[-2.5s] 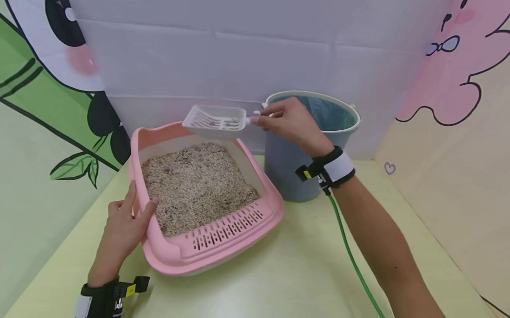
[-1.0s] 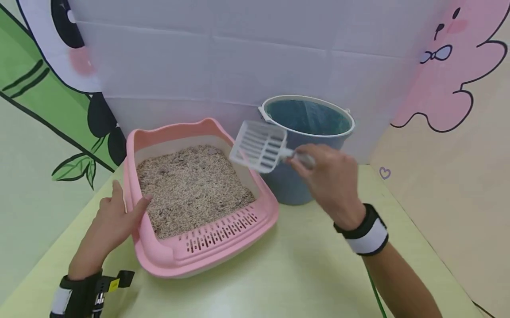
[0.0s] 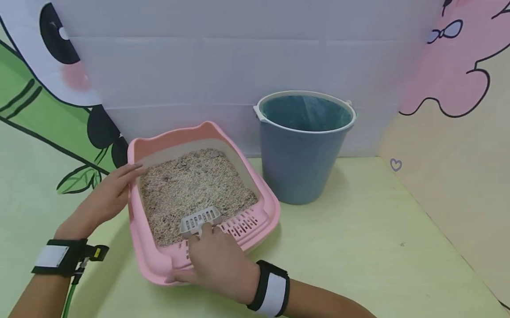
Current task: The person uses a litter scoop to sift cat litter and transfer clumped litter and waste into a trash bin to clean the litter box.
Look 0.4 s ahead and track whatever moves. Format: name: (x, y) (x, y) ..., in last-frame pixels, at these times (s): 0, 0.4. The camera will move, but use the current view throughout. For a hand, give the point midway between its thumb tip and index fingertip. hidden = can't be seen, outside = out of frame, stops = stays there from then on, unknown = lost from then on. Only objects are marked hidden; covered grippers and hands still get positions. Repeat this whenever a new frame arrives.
left hand: (133, 176) (129, 195)

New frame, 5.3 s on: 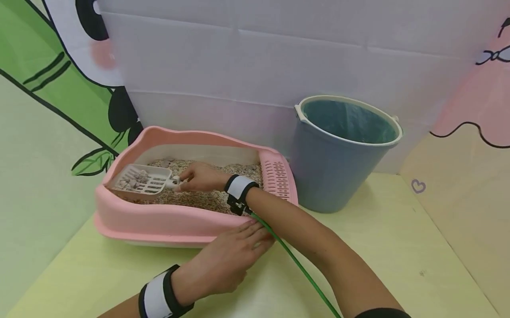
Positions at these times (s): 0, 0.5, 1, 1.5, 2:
white slotted litter scoop: (147, 180) (183, 126) (179, 126) (241, 163) (281, 104)
right hand: (172, 192) (201, 154) (206, 150) (269, 161) (312, 126)

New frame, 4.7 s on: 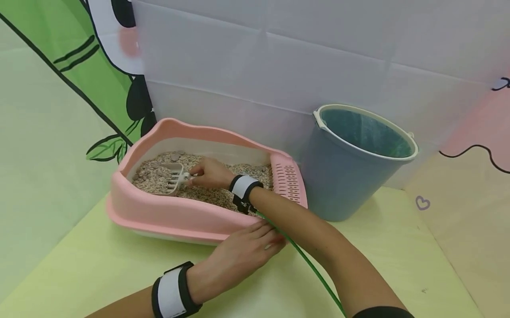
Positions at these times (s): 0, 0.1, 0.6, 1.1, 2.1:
white slotted litter scoop: (166, 178) (164, 176) (192, 145) (205, 99) (244, 157)
right hand: (181, 184) (181, 182) (214, 158) (220, 128) (268, 154)

